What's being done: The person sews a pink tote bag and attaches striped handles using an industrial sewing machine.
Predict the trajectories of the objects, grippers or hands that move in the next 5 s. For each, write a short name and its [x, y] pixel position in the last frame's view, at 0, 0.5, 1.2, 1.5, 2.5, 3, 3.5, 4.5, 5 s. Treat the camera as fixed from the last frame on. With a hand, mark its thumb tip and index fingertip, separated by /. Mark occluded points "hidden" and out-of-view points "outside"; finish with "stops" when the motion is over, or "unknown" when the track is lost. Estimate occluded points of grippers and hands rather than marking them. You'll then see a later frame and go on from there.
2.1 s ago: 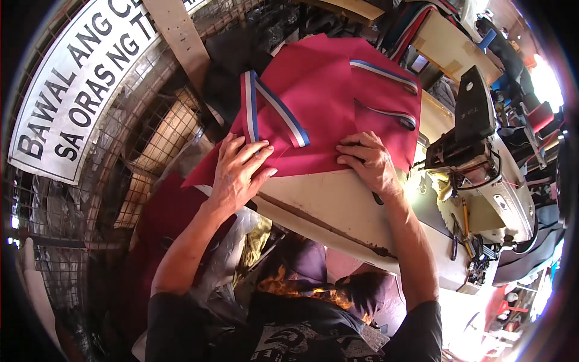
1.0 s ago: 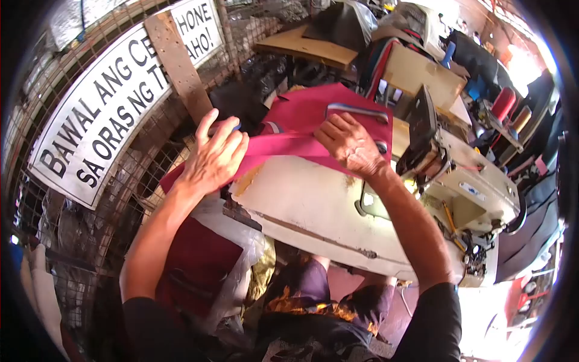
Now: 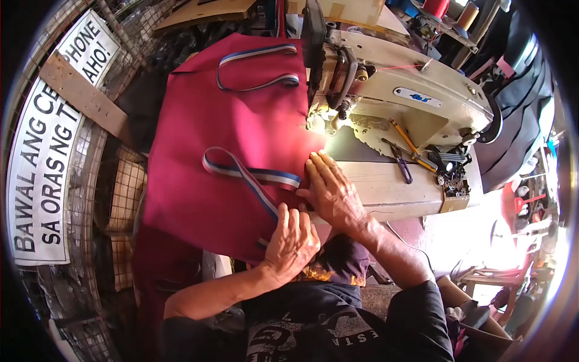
pink tote bag with striped handles (second): [226, 181] [223, 179] [227, 195] [227, 198] [225, 189] [227, 182] [232, 181] stops
left hand: [301, 230]/[300, 207] [283, 159]/[283, 149] [297, 145]/[297, 138] [297, 153]/[300, 142] [301, 166]/[306, 142] [299, 156]/[308, 132] [299, 150]/[307, 127] [297, 146]/[307, 124] [298, 137]/[304, 116]
right hand: [304, 192]/[311, 161] [309, 191]/[306, 155] [312, 199]/[308, 162] [310, 198]/[308, 163] [311, 192]/[308, 151] [308, 184]/[309, 144] [332, 172]/[340, 138] [425, 166]/[443, 151] [400, 175]/[403, 160]

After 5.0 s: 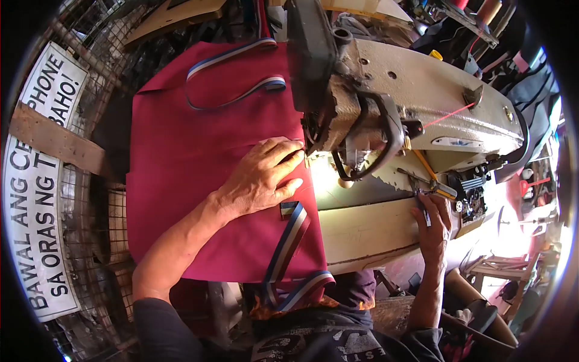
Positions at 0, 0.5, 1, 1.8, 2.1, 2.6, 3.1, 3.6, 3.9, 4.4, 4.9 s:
pink tote bag with striped handles (first): [217, 100] [188, 108] [183, 108] [176, 107] [153, 135] [135, 289] [162, 287] [177, 298] stops
dark-handled thread snips: [423, 210] hidden hidden [424, 213] [428, 209] [432, 199] [434, 198] [424, 210] stops
left hand: [295, 182]/[300, 154] [293, 133]/[296, 107] [293, 132]/[295, 109] [259, 114]/[266, 97] [90, 179]/[106, 163] [152, 328]/[154, 316] [171, 327]/[171, 318] [213, 318]/[212, 309] [266, 293]/[264, 279] [183, 249]/[171, 226] [191, 243]/[189, 228]
right hand: [417, 210]/[421, 194] [373, 163]/[365, 150] [358, 128]/[351, 113] [417, 207]/[426, 195] [421, 201]/[431, 190] [424, 192]/[436, 180] [425, 193]/[436, 182] [420, 205]/[429, 191] [362, 272]/[357, 263] [339, 289]/[333, 284] [332, 287]/[318, 277]

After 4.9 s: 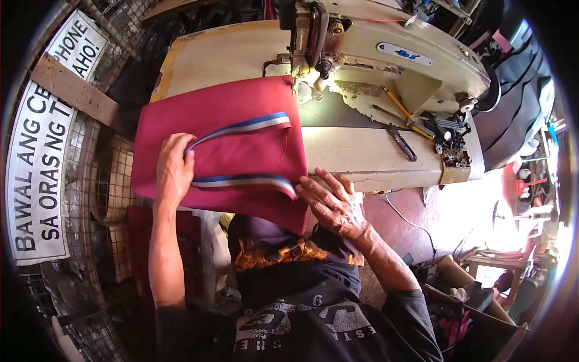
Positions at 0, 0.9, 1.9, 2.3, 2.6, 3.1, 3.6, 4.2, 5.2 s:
pink tote bag with striped handles (second): [224, 147] [221, 155] [224, 152] [224, 145] [224, 139] [222, 132] [215, 128] [193, 110] [208, 124]
left hand: [190, 152]/[191, 137] [261, 123]/[255, 100] [293, 143]/[288, 112] [292, 130]/[289, 100] [290, 118]/[288, 90] [288, 106]/[287, 79] [262, 188]/[274, 159] [215, 97]/[218, 87] [278, 192]/[280, 180]
right hand: [316, 205]/[301, 185] [313, 207]/[306, 192] [309, 205]/[300, 187] [311, 190]/[300, 174] [307, 179]/[299, 159] [305, 159]/[295, 141] [296, 142]/[287, 128] [232, 105]/[231, 90] [301, 172]/[288, 149]

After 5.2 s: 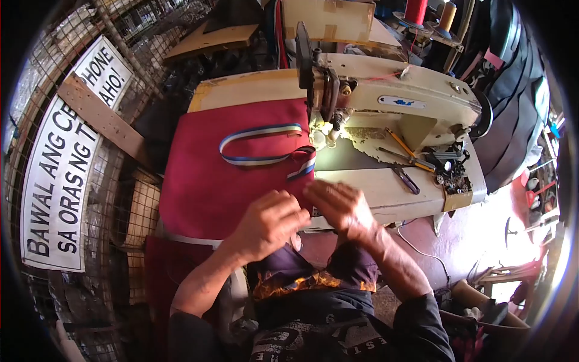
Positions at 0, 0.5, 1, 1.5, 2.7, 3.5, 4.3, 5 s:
pink tote bag with striped handles (second): [237, 167] [239, 171] [242, 172] [244, 170] [254, 133] [254, 131] [251, 127] [250, 106]
left hand: [301, 225]/[303, 215] [328, 184]/[333, 169] [301, 195]/[300, 189] [308, 200]/[308, 176] [306, 157]/[304, 134] [302, 162]/[307, 154] [306, 174]/[306, 156] [302, 141]/[301, 126]
right hand: [319, 209]/[308, 190] [323, 233]/[314, 214] [322, 232]/[314, 212] [325, 231]/[316, 213] [320, 180]/[313, 160] [328, 189]/[318, 170] [320, 194]/[318, 172] [336, 176]/[339, 151]

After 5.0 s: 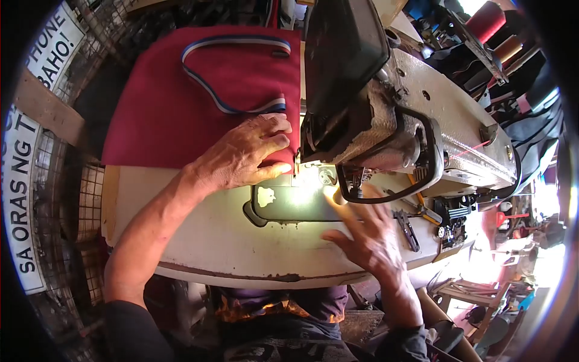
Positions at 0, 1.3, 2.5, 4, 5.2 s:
pink tote bag with striped handles (second): [206, 100] [194, 99] [173, 105] [230, 65] [230, 65]
pink tote bag with striped handles (third): hidden hidden hidden [143, 355] [92, 342]
dark-handled thread snips: [408, 231] [408, 231] [420, 228] [431, 204] [418, 231]
left hand: [284, 169]/[286, 144] [289, 163]/[295, 142] [270, 140]/[266, 124] [166, 339]/[154, 330] [76, 336]/[71, 330]
right hand: [327, 232]/[338, 199] [438, 225]/[448, 212] [412, 220]/[416, 211] [421, 200]/[426, 191] [409, 228]/[417, 220]

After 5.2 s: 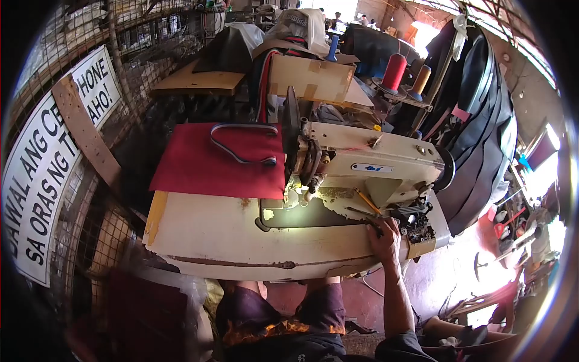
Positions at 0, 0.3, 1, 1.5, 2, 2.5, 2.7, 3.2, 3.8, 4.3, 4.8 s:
pink tote bag with striped handles (third): [103, 320] [90, 275] [207, 171] [197, 173] [195, 189] [218, 211] [219, 213] [219, 210] [226, 211] [225, 214] [216, 215]
left hand: [71, 337]/[66, 332] [56, 263]/[58, 246] [167, 169]/[177, 156] [162, 225]/[170, 217] [185, 241]/[192, 233] [211, 276]/[207, 258] [226, 303]/[216, 287] [237, 312]/[231, 308] [243, 234]/[256, 223] [206, 195]/[205, 193] [220, 265]/[219, 250]
right hand: [370, 228]/[374, 221] [371, 226]/[374, 221] [373, 224]/[374, 220] [375, 224]/[375, 221] [309, 260]/[306, 252] [270, 269]/[270, 255] [271, 269]/[271, 255] [273, 267]/[272, 255] [275, 267]/[272, 255] [274, 266]/[272, 254] [267, 262]/[268, 251]

